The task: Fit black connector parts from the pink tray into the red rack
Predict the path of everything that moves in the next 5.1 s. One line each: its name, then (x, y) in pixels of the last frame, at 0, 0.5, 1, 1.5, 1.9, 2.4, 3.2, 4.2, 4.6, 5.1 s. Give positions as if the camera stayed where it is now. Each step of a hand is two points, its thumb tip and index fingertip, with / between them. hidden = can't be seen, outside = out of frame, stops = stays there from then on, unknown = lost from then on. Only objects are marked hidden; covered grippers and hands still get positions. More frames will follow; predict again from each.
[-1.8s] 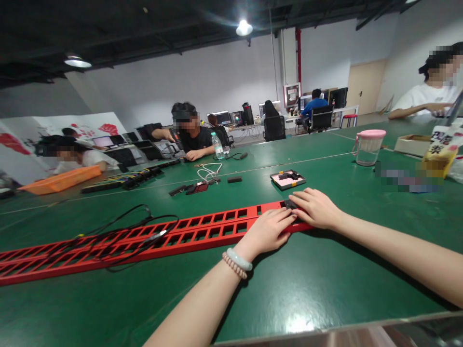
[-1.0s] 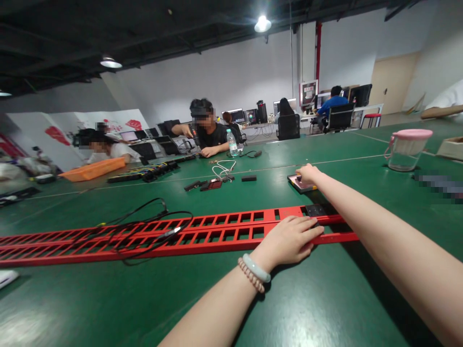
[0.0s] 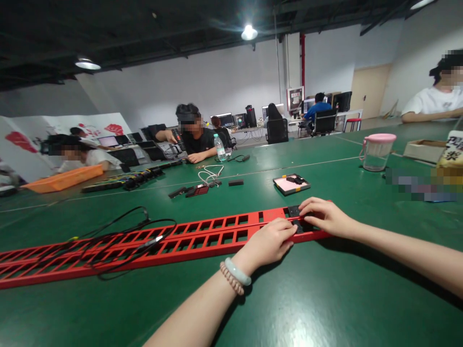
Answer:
small black connector block: (305, 224) (300, 228) (301, 228) (307, 213) (307, 215) (307, 219) stops
left hand: (294, 243)/(302, 234) (295, 241)/(301, 236) (295, 241)/(303, 231) (297, 241)/(308, 229) (297, 242)/(309, 227) (299, 241)/(308, 227) (300, 241)/(308, 234) (300, 239)/(306, 230) (296, 242)/(285, 212) (294, 241)/(284, 211)
right hand: (307, 221)/(301, 218) (303, 229)/(293, 229) (303, 228)/(295, 230) (306, 222)/(301, 207) (304, 228)/(304, 212) (304, 232)/(303, 218) (304, 234)/(302, 219) (305, 234)/(299, 218) stops

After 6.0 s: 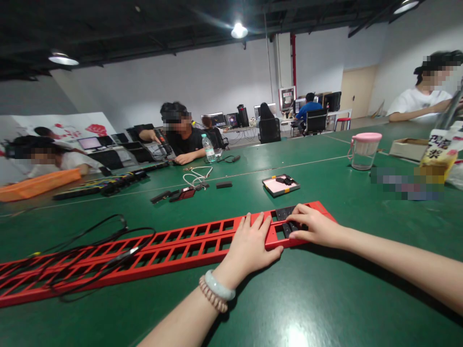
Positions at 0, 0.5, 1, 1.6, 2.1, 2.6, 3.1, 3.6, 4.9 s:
right hand: (291, 237)/(286, 226) (291, 236)/(286, 226) (291, 235)/(285, 225) (290, 237)/(288, 224) (289, 237)/(288, 225) (290, 238)/(288, 227) (289, 242)/(286, 230) (290, 248)/(283, 228) (278, 185)/(274, 181)

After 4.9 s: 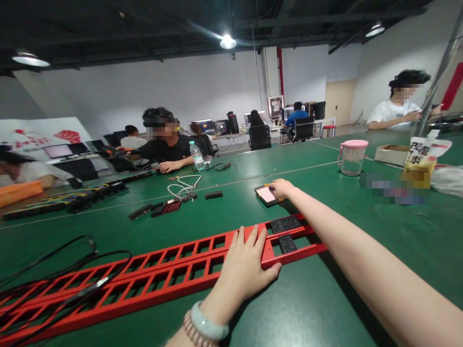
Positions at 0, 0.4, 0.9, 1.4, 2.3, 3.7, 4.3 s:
small black connector block: hidden hidden (279, 187) (307, 225) (306, 231) (301, 241) (300, 240)
left hand: (279, 266)/(266, 230) (279, 266)/(266, 230) (278, 264)/(265, 229) (279, 260)/(266, 227) (278, 259)/(266, 226) (284, 267)/(288, 242) (285, 267)/(285, 240)
right hand: (273, 194)/(269, 190) (273, 196)/(270, 190) (274, 195)/(276, 187) (310, 239)/(306, 220) (310, 245)/(297, 224) (304, 250)/(291, 232) (304, 249)/(292, 234)

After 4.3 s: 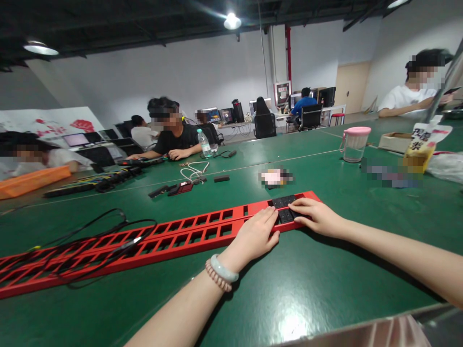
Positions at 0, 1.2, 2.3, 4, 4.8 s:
small black connector block: hidden hidden hidden (277, 175) (299, 207)
right hand: (296, 220)/(287, 209) (297, 220)/(289, 214) (299, 216)/(289, 206) (279, 181)/(279, 177) (300, 217)/(291, 197)

